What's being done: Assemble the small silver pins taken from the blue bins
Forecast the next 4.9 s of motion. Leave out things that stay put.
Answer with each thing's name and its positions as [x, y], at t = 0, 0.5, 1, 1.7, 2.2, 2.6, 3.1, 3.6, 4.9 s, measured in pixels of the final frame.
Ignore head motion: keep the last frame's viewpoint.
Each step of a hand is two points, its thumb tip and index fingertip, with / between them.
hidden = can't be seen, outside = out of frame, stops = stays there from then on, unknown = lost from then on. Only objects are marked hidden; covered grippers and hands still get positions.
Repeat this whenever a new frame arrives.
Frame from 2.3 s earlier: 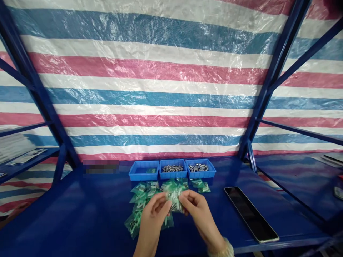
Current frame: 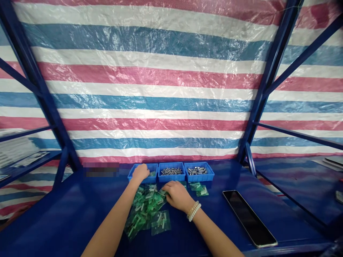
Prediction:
green bag of pins: [163, 193] [173, 192] [181, 203] [176, 199] [152, 173] [152, 172] [152, 172] [151, 172] hidden
green bag of pins: hidden hidden hidden hidden [169, 190] [168, 191] [173, 191] [178, 203] [151, 171]
left hand: [151, 170]/[149, 166] [165, 183]/[166, 182] [175, 203]/[176, 208] [168, 200]/[167, 200] [152, 167]/[150, 164] [151, 170]/[149, 167] [151, 174]/[154, 170] [172, 203]/[172, 201] [149, 167]/[147, 164]
right hand: [168, 196]/[160, 192] [176, 185]/[174, 186] [184, 205]/[185, 208] [186, 201]/[186, 196] [187, 199]/[184, 196] [172, 197]/[165, 187] [176, 192]/[172, 194] [180, 206]/[178, 204] [189, 194]/[186, 202]

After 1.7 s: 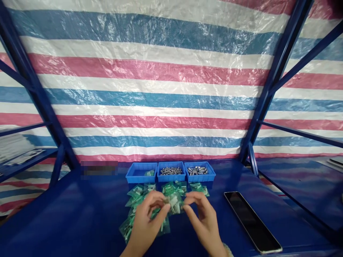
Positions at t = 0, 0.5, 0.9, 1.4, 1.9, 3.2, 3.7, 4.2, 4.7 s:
green bag of pins: [175, 204] [150, 172] [151, 172] [150, 172] [149, 172] hidden hidden hidden hidden
green bag of pins: hidden [167, 191] [167, 192] [172, 192] [177, 207] [149, 170] [151, 171] [147, 172] [147, 172]
green bag of pins: hidden hidden hidden hidden hidden [172, 190] [171, 191] [176, 185] [180, 209]
left hand: [166, 204]/[165, 203] [151, 166]/[149, 163] [150, 169]/[148, 166] [149, 175]/[152, 170] [171, 206]/[171, 204] [147, 166]/[145, 163] [149, 169]/[146, 166] [163, 187]/[163, 180] [171, 209]/[174, 215]
right hand: [186, 204]/[185, 200] [187, 202]/[183, 199] [171, 198]/[163, 187] [175, 193]/[171, 194] [179, 209]/[177, 207] [189, 196]/[185, 204] [179, 199]/[168, 191] [180, 186]/[177, 187] [187, 209]/[188, 213]

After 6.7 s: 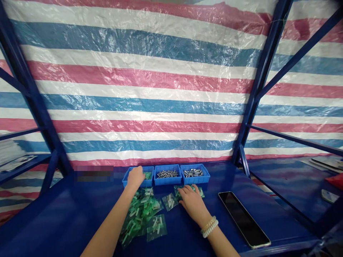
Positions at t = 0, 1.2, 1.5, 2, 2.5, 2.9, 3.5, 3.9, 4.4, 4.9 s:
green bag of pins: [180, 193] [173, 201] [172, 201] [174, 206] [172, 202] [155, 180] [146, 174] stops
green bag of pins: [191, 188] [191, 188] [191, 188] [191, 188] [191, 188] [191, 188] [191, 189] [189, 188] [168, 204] [171, 213]
left hand: [145, 173]/[143, 170] [169, 203]/[166, 212] [168, 203]/[165, 208] [164, 216]/[169, 222] [165, 207]/[164, 211] [151, 180]/[150, 180] [145, 170]/[143, 166] [156, 182]/[157, 175] [164, 204]/[163, 201] [159, 218]/[167, 226]
right hand: [181, 200]/[177, 191] [175, 200]/[175, 187] [174, 203]/[177, 201] [186, 212]/[180, 222] [183, 201]/[181, 195] [182, 193]/[180, 184] [196, 189]/[193, 184] [194, 191]/[187, 192] [172, 205]/[172, 203] [182, 213]/[178, 223]

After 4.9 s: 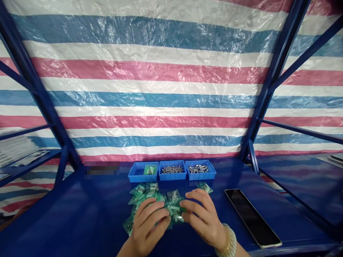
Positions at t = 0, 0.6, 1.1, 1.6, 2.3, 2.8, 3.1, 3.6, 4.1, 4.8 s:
green bag of pins: [176, 211] [154, 173] [150, 169] [150, 168] [150, 168] [150, 168] [150, 168] hidden hidden hidden
green bag of pins: [205, 188] [203, 190] [202, 190] [191, 193] [176, 200] [175, 204] [165, 192] [152, 167] [152, 169] [152, 170]
left hand: [164, 215]/[172, 223] [152, 173]/[151, 175] [150, 165]/[148, 162] [173, 186]/[174, 178] [169, 203]/[169, 204] [167, 205]/[169, 208] [162, 184]/[161, 188] [151, 162]/[149, 159] [156, 162]/[155, 159] [154, 166]/[153, 164]
right hand: [187, 211]/[183, 220] [186, 190]/[184, 187] [201, 194]/[200, 184] [193, 189]/[190, 190] [181, 201]/[184, 203] [184, 205]/[183, 206] [175, 203]/[175, 186] [175, 203]/[171, 197] [177, 202]/[175, 201] [180, 201]/[177, 202]

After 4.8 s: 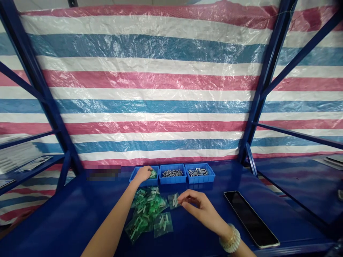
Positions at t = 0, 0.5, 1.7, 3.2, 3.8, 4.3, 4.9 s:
green bag of pins: [174, 201] [174, 201] [174, 201] [175, 202] [176, 208] [175, 203] [139, 173]
left hand: [155, 170]/[154, 168] [154, 170]/[153, 167] [156, 172]/[153, 168] [171, 200]/[169, 198] [166, 219]/[172, 221] [168, 206]/[168, 207] [139, 165]/[137, 164]
right hand: [180, 202]/[178, 203] [181, 202]/[178, 203] [184, 199]/[181, 201] [178, 202]/[178, 197] [188, 210]/[181, 216] [183, 202]/[180, 200] [179, 201]/[177, 203]

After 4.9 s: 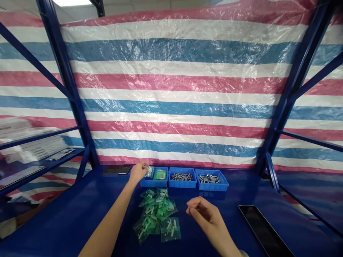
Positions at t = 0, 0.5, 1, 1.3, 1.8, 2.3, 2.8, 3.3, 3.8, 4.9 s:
green bag of pins: hidden hidden hidden hidden [189, 207] [186, 209] [183, 207] [190, 215] [183, 206] [149, 176]
pile of green pin bags: [155, 212] [155, 212] [156, 213] [163, 210] [173, 211] stops
left hand: [149, 164]/[148, 162] [152, 169]/[151, 165] [159, 193]/[158, 188] [167, 211]/[165, 194] [181, 210]/[180, 195] [182, 205]/[181, 200] [181, 206]/[177, 210] [174, 218]/[182, 227] [176, 205]/[177, 201] [148, 173]/[146, 170]
right hand: [190, 206]/[187, 207] [187, 208]/[184, 212] outside/[159, 223] [171, 247]/[165, 219] [197, 216]/[191, 215] [186, 208]/[185, 209] [188, 211]/[187, 209] [202, 214]/[197, 223] [191, 210]/[192, 212] [187, 213]/[184, 213]

